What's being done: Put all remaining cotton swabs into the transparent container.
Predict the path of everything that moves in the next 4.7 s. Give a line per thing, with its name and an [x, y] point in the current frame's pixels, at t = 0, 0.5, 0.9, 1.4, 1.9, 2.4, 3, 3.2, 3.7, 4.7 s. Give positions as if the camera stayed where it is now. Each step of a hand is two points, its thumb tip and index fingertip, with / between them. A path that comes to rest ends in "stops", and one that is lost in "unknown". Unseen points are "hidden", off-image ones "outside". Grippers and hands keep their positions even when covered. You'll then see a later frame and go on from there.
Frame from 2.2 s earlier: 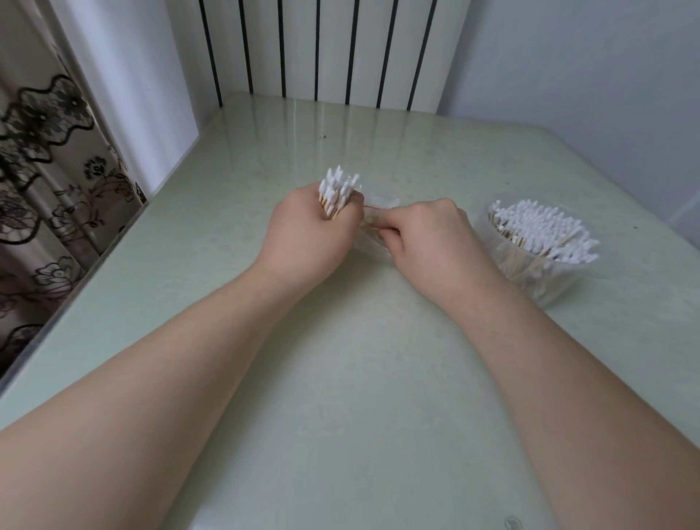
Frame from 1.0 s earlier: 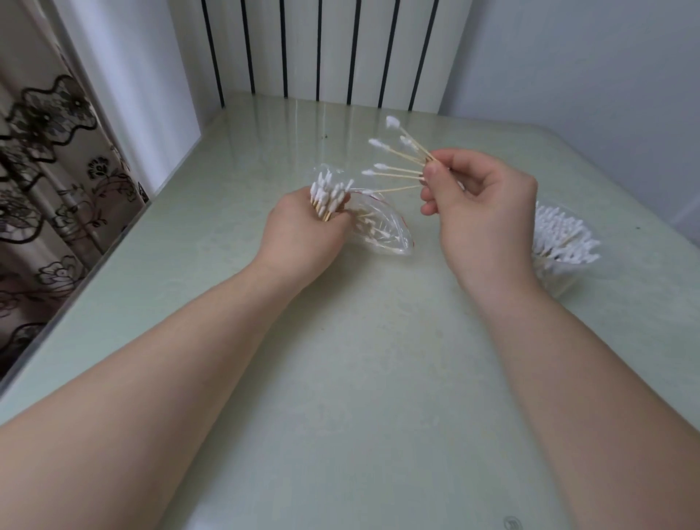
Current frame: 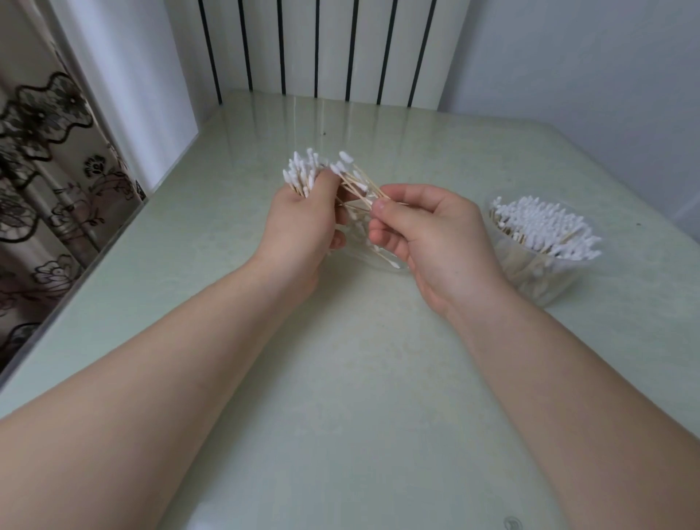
bunch of cotton swabs: [305, 178] [289, 173] [313, 179] [304, 175] [280, 169] [322, 179] [340, 215] [356, 226] [365, 230] [285, 178]
left hand: [333, 179]/[346, 189] [315, 176]/[328, 174] [353, 162]/[365, 181] [338, 152]/[353, 173] [312, 148]/[329, 165] [361, 171]/[367, 192] [383, 193]/[387, 207] [398, 220]/[397, 226] [400, 231]/[407, 236] [320, 174]/[321, 179]
right hand: [375, 206]/[379, 197] [385, 192]/[388, 181] [377, 198]/[379, 190] [394, 186]/[384, 186] [377, 219]/[370, 212] [363, 213]/[377, 211] [334, 298]/[362, 147] [347, 271]/[352, 179] [340, 295]/[347, 178] [404, 227]/[379, 218]

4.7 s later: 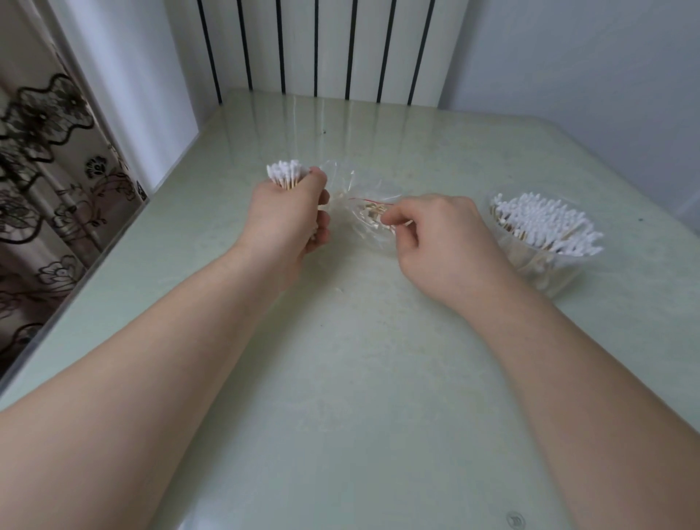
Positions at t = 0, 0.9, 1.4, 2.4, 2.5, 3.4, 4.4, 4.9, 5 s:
bunch of cotton swabs: [285, 177] [293, 172] [311, 187] [351, 194] [342, 193] [356, 195] [351, 203] stops
clear plastic zip bag: [363, 204] [357, 201] [364, 213] [387, 225] [381, 221] [383, 226] [311, 182] stops
left hand: [321, 172]/[321, 177] [335, 168]/[330, 176] [353, 189]/[349, 196] [381, 197]/[354, 212] [360, 196]/[336, 210] [388, 197]/[389, 180] [369, 200]/[355, 233] [394, 201]/[387, 228] [405, 219]/[406, 229]
right hand: [405, 225]/[380, 215] [381, 241]/[366, 203] [375, 246]/[377, 219] [390, 218]/[384, 220] [392, 217]/[393, 223] [405, 182]/[394, 176] [412, 175]/[403, 175] [404, 182]/[397, 178] [399, 185]/[392, 177]

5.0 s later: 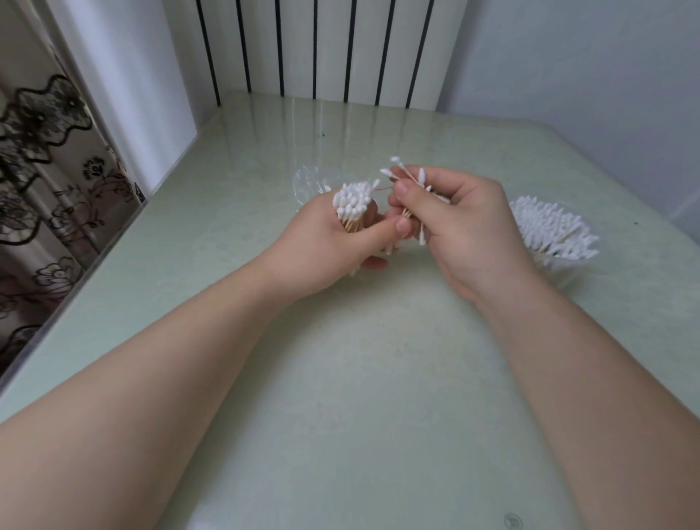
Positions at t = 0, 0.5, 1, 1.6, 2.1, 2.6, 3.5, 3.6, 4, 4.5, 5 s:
bunch of cotton swabs: [352, 207] [357, 210] [336, 194] [314, 182] [338, 189] [351, 212] [345, 204] [321, 186] [329, 198] [330, 200] [314, 177]
clear plastic zip bag: [313, 186] [313, 186] [313, 186] [313, 186] [313, 186] [313, 186] [313, 186] [313, 186] [378, 220] [375, 226] [372, 224]
left hand: [404, 222]/[404, 232] [384, 237]/[392, 236] [372, 178]/[360, 210] [345, 179]/[352, 184] [377, 187]/[385, 200] [390, 214]/[389, 219] [383, 204]/[384, 209] [361, 187]/[358, 191] [345, 217]/[343, 215] [343, 214]/[335, 219] [328, 189]/[324, 194]
right hand: [398, 188]/[391, 180] [400, 190]/[397, 184] [412, 185]/[397, 162] [406, 205]/[384, 181] [374, 215]/[384, 168] [348, 276]/[363, 157] [350, 271]/[363, 167] [357, 265]/[375, 178] [400, 240]/[395, 229] [383, 236]/[387, 238] [396, 202]/[399, 202]

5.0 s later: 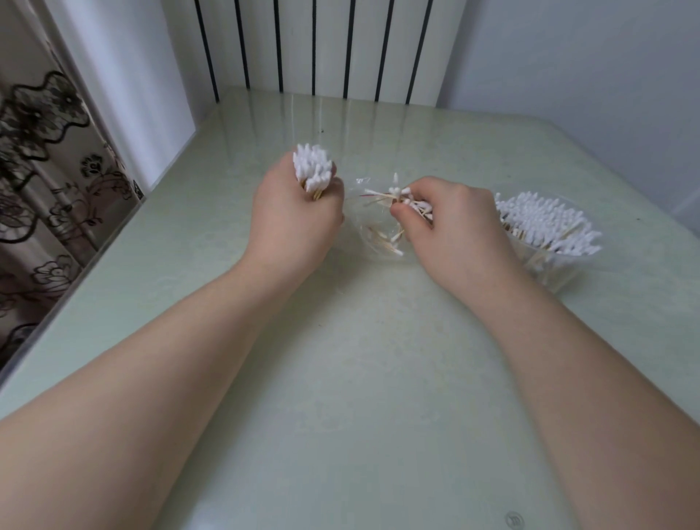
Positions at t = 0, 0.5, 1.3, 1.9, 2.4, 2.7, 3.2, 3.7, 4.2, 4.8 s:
bunch of cotton swabs: [313, 173] [335, 187] [354, 195] [362, 205] [359, 205] [346, 191] [351, 200] [347, 201] [344, 200] [352, 200]
clear plastic zip bag: [372, 221] [366, 194] [334, 168] stops
left hand: [327, 186]/[323, 190] [354, 196]/[352, 199] [358, 204]/[375, 189] [386, 212]/[381, 228] [366, 220]/[375, 226] [379, 193]/[391, 205] [375, 221]/[376, 217] [364, 221]/[368, 228] [375, 209]/[376, 215] [381, 207]/[385, 212]
right hand: [396, 198]/[399, 198] [416, 172]/[414, 191] [417, 195]/[407, 188] [403, 198]/[391, 188] [443, 168]/[438, 151] [398, 193]/[394, 167] [399, 190]/[396, 179] [401, 190]/[392, 179] [395, 191]/[383, 182] [392, 215]/[380, 216]

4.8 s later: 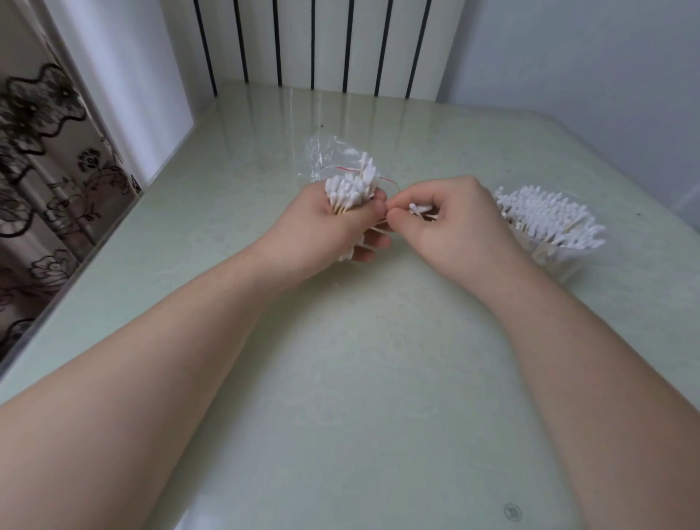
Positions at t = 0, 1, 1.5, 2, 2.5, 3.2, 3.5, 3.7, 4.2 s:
bunch of cotton swabs: [350, 195] [346, 195] [352, 196] [359, 205] [354, 215] [356, 217] [316, 181] [296, 167] [318, 185]
clear plastic zip bag: [330, 160] [330, 160] [330, 160] [330, 160] [330, 160] [330, 160] [330, 160] [375, 188] [371, 205]
left hand: [379, 202]/[384, 206] [378, 219]/[370, 217] [377, 213]/[385, 212] [395, 214]/[391, 227] [397, 213]/[395, 226] [397, 215]/[402, 216] [359, 169]/[363, 173] [335, 160]/[332, 158] [343, 206]/[344, 209]
right hand: [390, 209]/[379, 210] [404, 198]/[390, 173] [404, 170]/[392, 170] [389, 170]/[378, 143] [362, 219]/[365, 154] [353, 256]/[354, 166] [358, 247]/[365, 178] [386, 231]/[378, 231] [366, 242]/[370, 241]

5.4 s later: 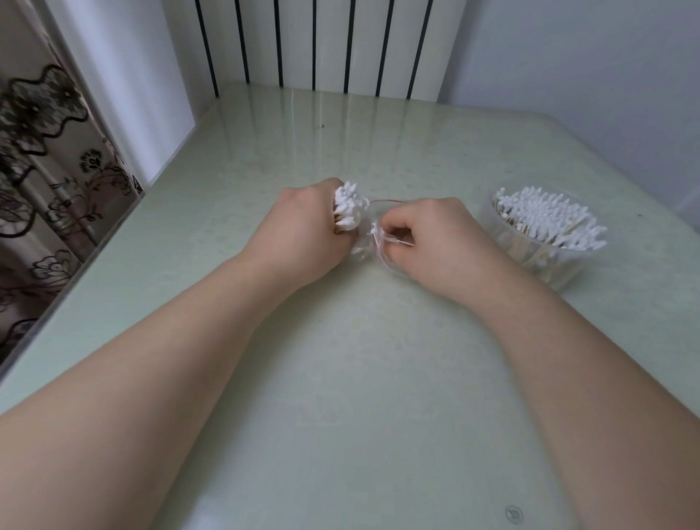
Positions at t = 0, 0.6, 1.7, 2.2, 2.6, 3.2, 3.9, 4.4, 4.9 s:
bunch of cotton swabs: [348, 208] [320, 202] [333, 176] [341, 187] [359, 203] [355, 204] [362, 209] [348, 202] [355, 219]
left hand: [346, 215]/[334, 217] [302, 213]/[306, 211] [368, 179]/[371, 187] [375, 191]/[386, 201] [384, 224]/[385, 224] [381, 218]/[383, 223] [400, 205]/[401, 217] [388, 205]/[389, 204] [396, 219]/[397, 224]
right hand: [374, 233]/[395, 248] [391, 246]/[401, 247] [383, 192]/[380, 204] [394, 189]/[378, 187] [397, 181]/[389, 182] [397, 178]/[388, 194] [397, 169]/[367, 169] [364, 221]/[379, 152] [340, 278]/[358, 169]

